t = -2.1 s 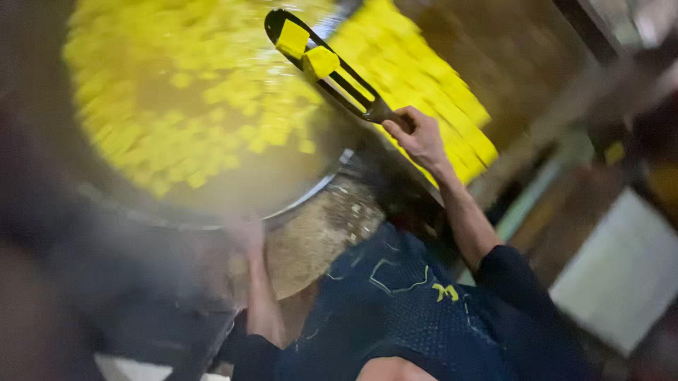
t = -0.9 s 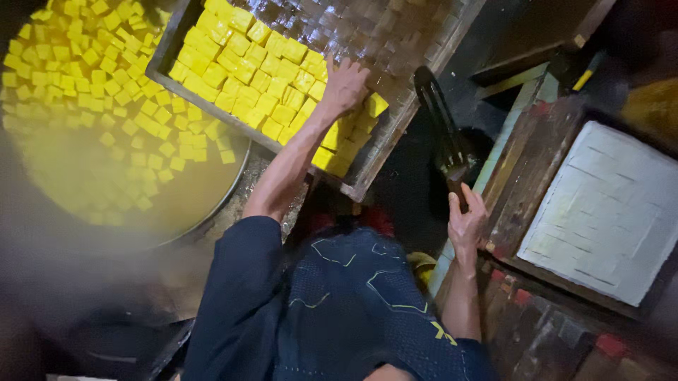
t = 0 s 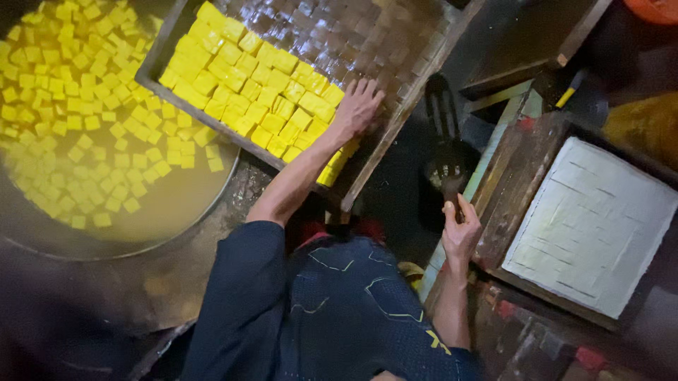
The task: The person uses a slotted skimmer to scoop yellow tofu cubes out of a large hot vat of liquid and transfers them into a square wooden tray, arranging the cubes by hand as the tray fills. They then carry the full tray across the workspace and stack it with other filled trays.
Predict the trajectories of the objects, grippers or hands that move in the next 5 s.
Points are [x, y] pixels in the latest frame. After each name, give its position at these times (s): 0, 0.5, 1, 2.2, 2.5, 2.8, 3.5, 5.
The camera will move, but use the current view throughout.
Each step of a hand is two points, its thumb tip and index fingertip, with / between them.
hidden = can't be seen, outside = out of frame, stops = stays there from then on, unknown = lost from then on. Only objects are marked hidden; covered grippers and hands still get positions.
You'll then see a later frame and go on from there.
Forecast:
black slotted skimmer: [445, 138] [305, 66] [143, 138] [146, 146] [153, 163] [104, 159] [151, 45] [276, 22]
scoop of yellow tofu cubes: hidden hidden hidden hidden [169, 162] [116, 156] [156, 30] [241, 12]
left hand: [378, 116]/[381, 92] [199, 164]/[199, 160] [156, 204]/[142, 203] [172, 210]/[166, 210] [170, 210]/[166, 210] [166, 211]/[161, 212] [161, 220]/[157, 221] [261, 99]/[260, 82]
right hand: [450, 204]/[458, 195] [335, 145]/[339, 143] [164, 146]/[186, 149] [176, 150]/[191, 149] [174, 169]/[202, 173] [109, 167]/[129, 161] [200, 73]/[210, 81] [309, 51]/[316, 40]

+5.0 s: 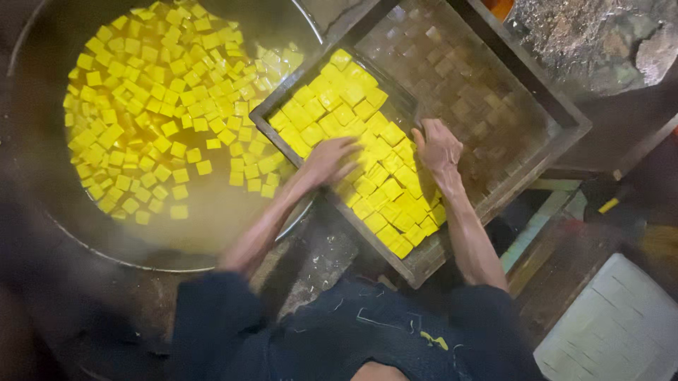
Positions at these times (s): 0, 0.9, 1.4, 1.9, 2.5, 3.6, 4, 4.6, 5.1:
black slotted skimmer: [392, 95] [227, 165] [175, 153] [201, 157] [184, 149] [426, 127] [431, 135] [408, 91] [220, 171]
scoop of yellow tofu cubes: hidden hidden hidden [198, 160] hidden [419, 119] [407, 124] hidden hidden
left hand: [360, 163]/[362, 146] [228, 222]/[214, 217] [239, 224]/[230, 221] [238, 225]/[227, 220] [241, 232]/[231, 229] [317, 172]/[311, 161] [379, 109]/[385, 89] [243, 195]/[234, 176] [227, 225]/[212, 218]
right hand: [415, 128]/[425, 121] [243, 173]/[264, 170] [180, 156]/[195, 160] [226, 178]/[241, 182] [186, 159]/[197, 172] [452, 168]/[464, 164] [444, 181]/[455, 174] [423, 166]/[431, 158] [239, 184]/[258, 183]

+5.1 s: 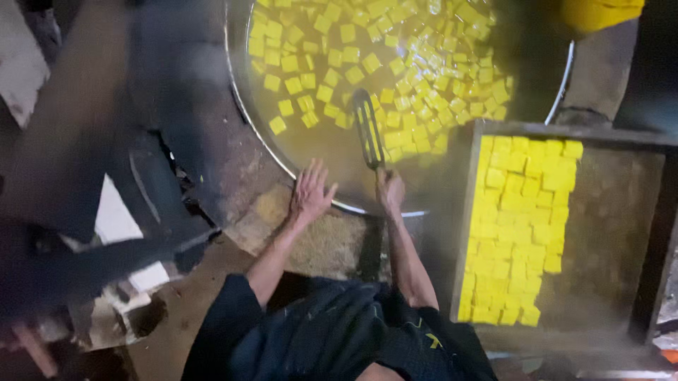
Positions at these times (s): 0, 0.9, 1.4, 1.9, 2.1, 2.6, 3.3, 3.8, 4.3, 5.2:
black slotted skimmer: [370, 132] [399, 79] [398, 3] [522, 244] [536, 325] [546, 334] outside [574, 338] [370, 129] [374, 84]
scoop of yellow tofu cubes: hidden [400, 77] outside [530, 230] [548, 317] [543, 324] hidden hidden hidden hidden
left hand: [340, 182]/[328, 162] [338, 198]/[328, 177] [336, 192]/[323, 172] [342, 197]/[342, 179] [427, 239]/[437, 226] [476, 283]/[490, 277] [550, 344]/[563, 344] [503, 323]/[521, 323] [331, 172]/[318, 148] [331, 188]/[318, 168]
right hand: [377, 160]/[383, 168] [403, 107]/[410, 120] [395, 59]/[392, 64] [516, 308]/[518, 305] [529, 378]/[535, 380] outside outside [526, 370]/[521, 367] [381, 164]/[379, 171] [374, 123]/[375, 131]

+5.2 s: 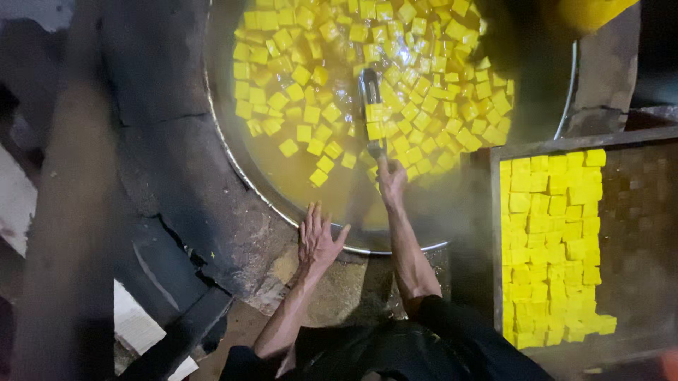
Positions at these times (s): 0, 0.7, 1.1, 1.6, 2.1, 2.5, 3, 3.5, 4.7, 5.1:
black slotted skimmer: [373, 114] [354, 50] [428, 57] [605, 215] [632, 219] [633, 274] [652, 247] [413, 143] [397, 133] [399, 61]
scoop of yellow tofu cubes: [374, 121] [352, 40] [424, 29] [613, 200] [604, 198] [593, 208] [602, 187] [602, 187] hidden hidden
scoop of yellow tofu cubes: hidden hidden hidden hidden hidden hidden hidden hidden [396, 132] [392, 54]
left hand: [347, 228]/[329, 210] [343, 227]/[324, 204] [336, 225]/[313, 209] [336, 210]/[330, 199] [521, 189]/[530, 178] [614, 172]/[642, 171] [450, 203]/[466, 189] [340, 216]/[331, 200] [343, 230]/[330, 214] [341, 227]/[328, 211]
right hand: [380, 155]/[382, 160] [361, 80]/[361, 88] [428, 126]/[428, 125] [598, 275]/[597, 274] [607, 263]/[619, 269] [619, 320]/[627, 324] [643, 300]/[648, 300] [431, 191]/[427, 192] [401, 156]/[409, 165] [401, 99]/[397, 105]

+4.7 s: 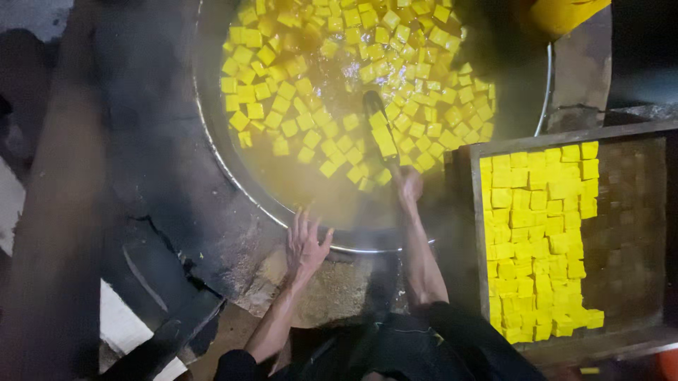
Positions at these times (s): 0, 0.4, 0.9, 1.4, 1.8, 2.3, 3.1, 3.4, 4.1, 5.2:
black slotted skimmer: [382, 134] [379, 63] [576, 222] [600, 268] [580, 299] [413, 166] [376, 62] [465, 109] [580, 316] outside
scoop of yellow tofu cubes: [382, 134] [374, 57] [560, 191] [573, 249] hidden hidden hidden hidden hidden hidden
scoop of yellow tofu cubes: hidden hidden hidden hidden hidden hidden [384, 38] [477, 73] [582, 284] [574, 281]
left hand: [331, 232]/[318, 215] [328, 227]/[315, 212] [359, 230]/[350, 214] [498, 269]/[506, 251] [501, 272]/[510, 253] [344, 217]/[331, 193] [342, 233]/[325, 211] [332, 231]/[315, 210] [404, 236]/[405, 226] [584, 276]/[599, 267]
right hand: [387, 157]/[395, 165] [383, 99]/[379, 105] [575, 278]/[573, 275] [583, 312]/[590, 315] [578, 330]/[589, 331] [432, 229]/[426, 224] [368, 92]/[364, 97] [464, 166]/[465, 163] [577, 365]/[584, 370] outside

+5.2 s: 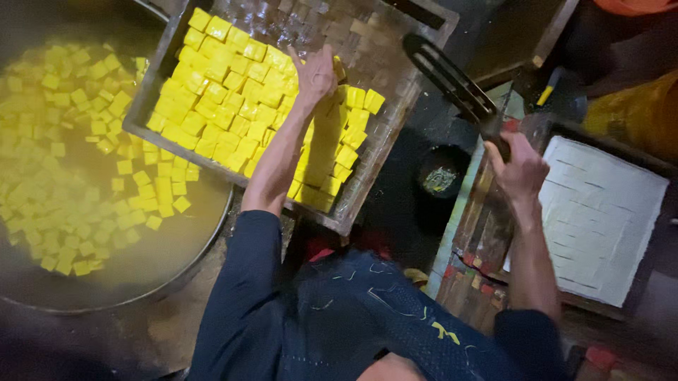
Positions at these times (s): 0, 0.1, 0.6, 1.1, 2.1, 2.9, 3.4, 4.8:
black slotted skimmer: [456, 89] [467, 95] [491, 134] [374, 58] [66, 184] [159, 43] [270, 12] [141, 175]
scoop of yellow tofu cubes: [337, 72] [350, 62] hidden hidden hidden hidden hidden hidden
scoop of yellow tofu cubes: hidden hidden hidden hidden [48, 173] [143, 25] outside [182, 18]
left hand: [334, 61]/[331, 42] [360, 60]/[354, 44] [367, 87]/[367, 75] [343, 146]/[338, 133] [174, 245]/[163, 246] [166, 243]/[157, 244] [254, 137]/[238, 122] [168, 238]/[148, 239]
right hand: [486, 143]/[502, 135] [493, 155]/[508, 150] [501, 192]/[515, 189] [404, 125]/[406, 126] [74, 196]/[97, 197] [214, 74]/[224, 72] [306, 34]/[319, 30] [162, 179]/[178, 166]

